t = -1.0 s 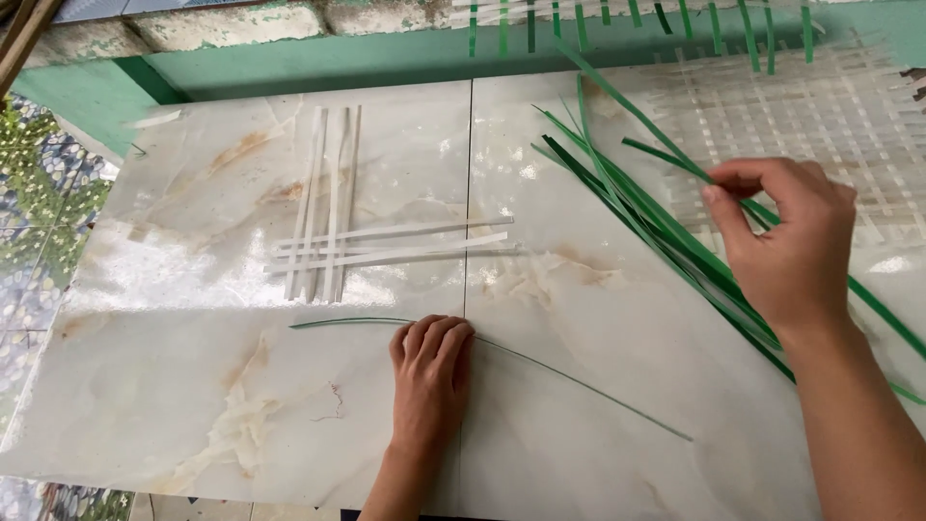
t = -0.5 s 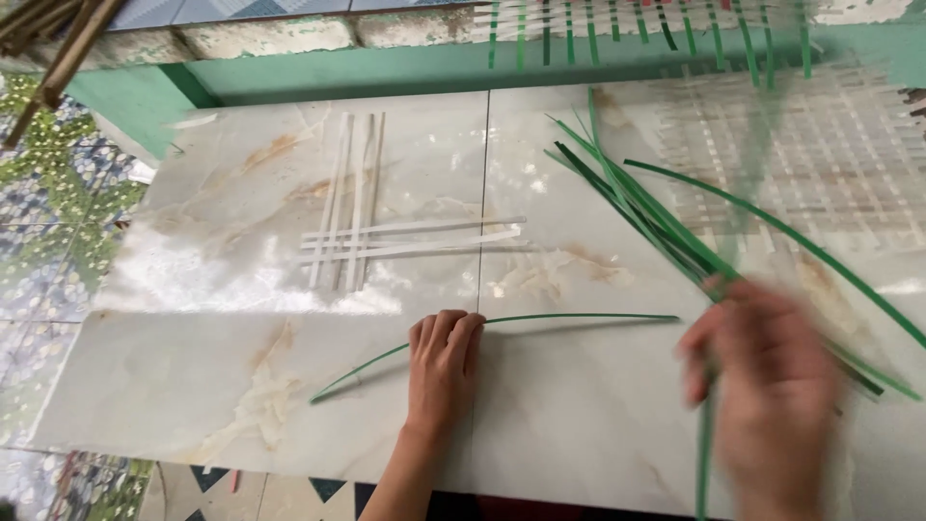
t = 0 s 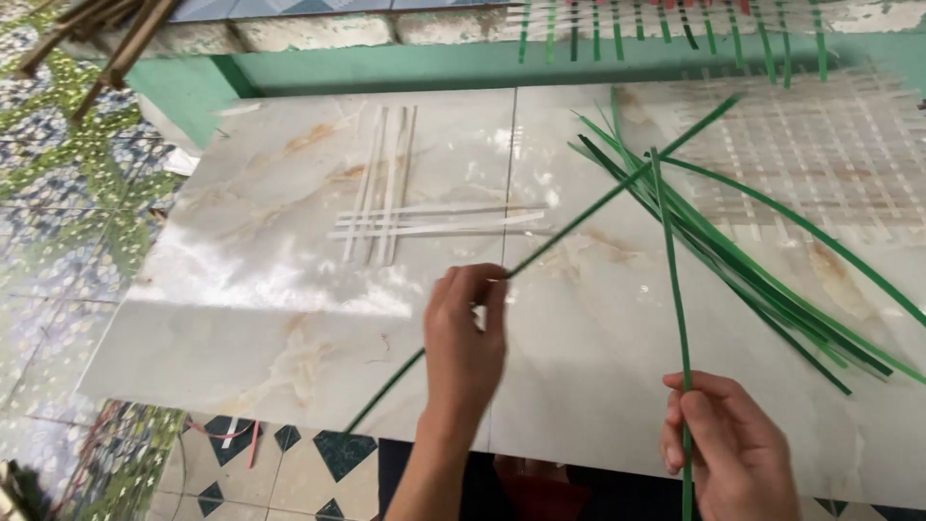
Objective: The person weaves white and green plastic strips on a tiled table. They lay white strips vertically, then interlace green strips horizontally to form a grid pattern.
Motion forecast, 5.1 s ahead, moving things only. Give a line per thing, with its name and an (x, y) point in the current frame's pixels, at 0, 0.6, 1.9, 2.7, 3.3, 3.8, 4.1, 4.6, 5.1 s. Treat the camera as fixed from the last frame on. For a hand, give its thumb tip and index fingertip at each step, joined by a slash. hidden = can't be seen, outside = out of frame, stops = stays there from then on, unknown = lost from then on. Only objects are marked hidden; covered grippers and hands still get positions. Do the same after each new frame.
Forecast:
long green plastic strip: (530, 260) (661, 409) (754, 415) (776, 370) (683, 297) (748, 310) (770, 323) (720, 307) (630, 306)
long green plastic strip: (683, 340) (667, 369) (633, 381) (678, 374) (609, 397) (635, 381) (647, 378) (650, 374) (603, 401)
left hand: (499, 287)/(507, 277) (552, 425)/(569, 423) (597, 477)/(594, 438) (595, 490)/(601, 463) outside (599, 520)/outside (598, 514)/outside outside/(637, 508) outside
right hand: (693, 396)/(667, 381) (675, 389)/(662, 396) (667, 414)/(646, 439) (703, 403)/(683, 434) (631, 423)/(638, 468) (651, 409)/(649, 450) (663, 404)/(656, 450) (667, 390)/(679, 460) (619, 415)/(651, 475)

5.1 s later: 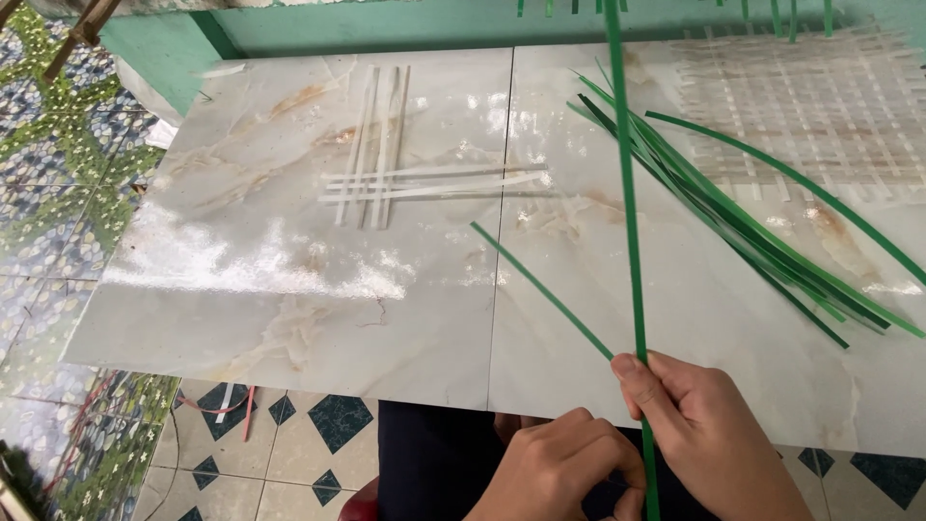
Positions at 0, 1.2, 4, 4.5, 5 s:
long green plastic strip: (634, 249) (654, 214) (678, 183) (669, 195) (658, 208)
long green plastic strip: (603, 349) (609, 334) (621, 334) (616, 331) (610, 327)
left hand: (626, 479)/(632, 489) (643, 483)/(617, 493) (529, 338)/(522, 352) unknown
right hand: (620, 361)/(652, 419) (628, 345)/(645, 409) (639, 332)/(624, 350) unknown

